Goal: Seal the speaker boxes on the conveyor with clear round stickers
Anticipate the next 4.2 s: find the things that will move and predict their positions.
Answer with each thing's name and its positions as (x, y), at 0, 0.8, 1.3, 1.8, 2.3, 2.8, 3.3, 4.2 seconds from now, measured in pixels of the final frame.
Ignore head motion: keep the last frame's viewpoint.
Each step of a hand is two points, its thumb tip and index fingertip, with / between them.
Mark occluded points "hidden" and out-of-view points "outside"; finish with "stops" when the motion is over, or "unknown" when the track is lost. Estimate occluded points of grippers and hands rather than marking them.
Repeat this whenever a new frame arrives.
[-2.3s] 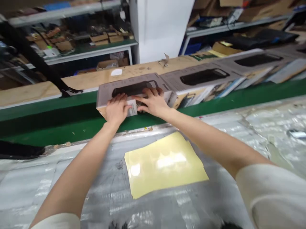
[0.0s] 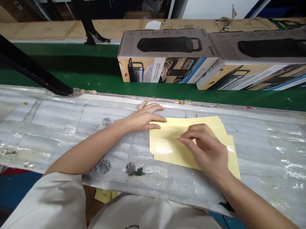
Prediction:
grey speaker box: (166, 56) (166, 56) (166, 56) (166, 56) (149, 65) (153, 71) (151, 69) (144, 66)
yellow sticker sheet: (191, 144) (193, 145) (202, 147) (190, 137) (135, 108) stops
clear round sticker: hidden hidden hidden hidden (219, 98) (126, 17) (98, 55) hidden
clear round sticker: hidden hidden hidden hidden (239, 69) outside (81, 25) (144, 16)
left hand: (159, 127)/(165, 123) (159, 128)/(164, 125) (159, 128)/(164, 124) (154, 123)/(162, 121) (142, 71)/(142, 41) (103, 40)/(97, 31) (105, 56)/(108, 54) (101, 33)/(93, 10)
right hand: (178, 137)/(178, 139) (166, 156)/(154, 140) (154, 152)/(151, 140) (157, 144)/(160, 137) (229, 101)/(247, 74) (124, 8)/outside (97, 49)/(86, 32) (136, 24)/(142, 21)

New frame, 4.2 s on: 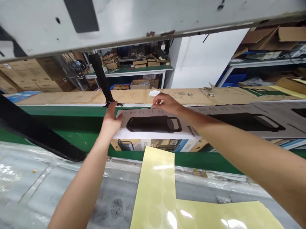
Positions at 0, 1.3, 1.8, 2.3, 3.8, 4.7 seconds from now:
grey speaker box: (155, 129) (142, 127) (135, 131) stops
yellow sticker sheet: (155, 191) (155, 191) (170, 213) (174, 204) hidden hidden
yellow sticker sheet: (220, 216) (220, 216) (220, 216) (220, 216) outside outside
left hand: (123, 114)/(120, 101) (144, 110)/(138, 111) (154, 189)/(144, 178) (170, 196)/(154, 174) (180, 210)/(195, 227) (193, 227)/outside
right hand: (150, 108)/(153, 106) (154, 154)/(150, 143) outside/(169, 207) outside outside outside

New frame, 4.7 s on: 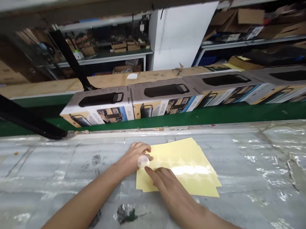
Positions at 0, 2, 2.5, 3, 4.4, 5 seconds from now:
grey speaker box: (99, 106) (91, 106) (87, 108) (85, 108) (76, 107) (73, 106)
grey speaker box: (165, 97) (165, 97) (165, 97) (165, 97) (165, 97) (158, 91)
yellow sticker sheet: (177, 167) (171, 162) stops
clear round sticker: (143, 162) (189, 106) (120, 81) (117, 79) (149, 102) (154, 96)
clear round sticker: hidden (178, 128) (116, 97) (114, 92) hidden hidden
left hand: (149, 158)/(151, 162) (129, 98)/(121, 86) (116, 103)/(110, 94) (114, 103)/(106, 93) (109, 99)/(109, 104) (151, 102)/(152, 93)
right hand: (161, 183)/(144, 167) (177, 123)/(186, 106) (114, 94)/(119, 82) (112, 92)/(117, 81) (149, 101)/(151, 102) (159, 96)/(152, 89)

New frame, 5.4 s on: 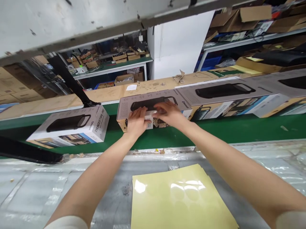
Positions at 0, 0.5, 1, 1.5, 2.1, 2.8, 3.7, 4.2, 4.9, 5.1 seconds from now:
grey speaker box: (153, 111) (151, 113) (143, 116) (143, 116) (143, 116) (143, 116) (137, 121) (129, 122) stops
yellow sticker sheet: (178, 200) (178, 200) (179, 201) (179, 202) (178, 203) (178, 199) (156, 181) stops
clear round sticker: hidden hidden hidden hidden (152, 206) hidden (140, 135) (87, 102) (83, 110) (76, 109)
clear round sticker: hidden hidden hidden hidden hidden hidden (136, 159) (97, 120) (95, 123) hidden
left hand: (149, 119)/(147, 108) (152, 123)/(150, 113) (160, 186)/(163, 184) (159, 185)/(165, 186) (157, 189)/(167, 193) (159, 191)/(168, 190) (108, 126)/(109, 117) (104, 126)/(106, 118) (101, 127)/(104, 119) (101, 125)/(103, 120)
right hand: (154, 116)/(154, 109) (169, 174)/(168, 178) (168, 202)/(163, 209) (175, 213)/(168, 216) outside/(153, 219) unknown

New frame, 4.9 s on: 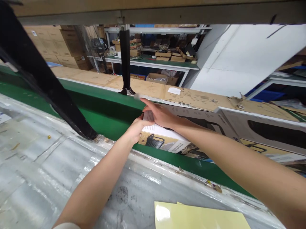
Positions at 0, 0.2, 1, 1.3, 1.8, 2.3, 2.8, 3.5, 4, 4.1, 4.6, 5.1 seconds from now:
grey speaker box: (186, 132) (186, 130) (181, 130) (180, 129) (178, 128) (174, 127) (172, 127) (169, 126) (165, 126) (166, 125) (159, 125) (162, 122)
yellow sticker sheet: (196, 218) (196, 218) (196, 218) (196, 218) (196, 218) (196, 218) (196, 218) (196, 218) (196, 218) (196, 218) (196, 218) (190, 202)
clear round sticker: (138, 97) (130, 92) (180, 93) (176, 91) (175, 94) (172, 93) (161, 96) (161, 96) (162, 93) (159, 100) (157, 99) hidden
left hand: (154, 124)/(152, 114) (154, 122)/(149, 115) (166, 100)/(167, 105) (165, 100)/(168, 104) (168, 95)/(171, 97) (160, 96)/(163, 97) (156, 100)/(159, 102) (153, 99)/(156, 103) (151, 98)/(154, 102) (150, 98)/(154, 101) (155, 95)/(154, 97) (166, 102)/(161, 98)
right hand: (148, 115)/(137, 100) (146, 113)/(132, 98) (178, 105)/(179, 96) (175, 102)/(175, 93) (175, 102)/(174, 91) (173, 102)/(172, 93) (167, 104)/(162, 96) (165, 102)/(162, 95) (167, 95)/(160, 92) (162, 102)/(158, 101) (156, 103)/(160, 102) outside

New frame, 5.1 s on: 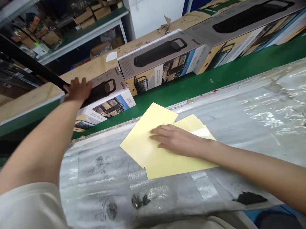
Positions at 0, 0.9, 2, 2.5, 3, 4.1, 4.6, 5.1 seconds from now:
grey speaker box: (99, 101) (77, 116) (77, 116) (77, 116) (77, 116) (51, 118) (44, 120) (41, 119)
yellow sticker sheet: (151, 135) (182, 151) (178, 155) (180, 154) (180, 156) (141, 150) stops
clear round sticker: hidden hidden hidden hidden (146, 150) (92, 105) (87, 98) hidden
left hand: (92, 81)/(89, 80) (149, 159)/(142, 134) (154, 164)/(144, 135) (153, 162)/(143, 135) (152, 162)/(143, 135) (89, 103)/(84, 97) (87, 104)/(81, 98) (85, 104)/(85, 96)
right hand: (159, 145)/(153, 142) (149, 142)/(145, 144) (151, 150)/(145, 155) (152, 150)/(147, 154) (151, 151)/(149, 156) (91, 107)/(94, 99) (81, 99)/(85, 91) unknown

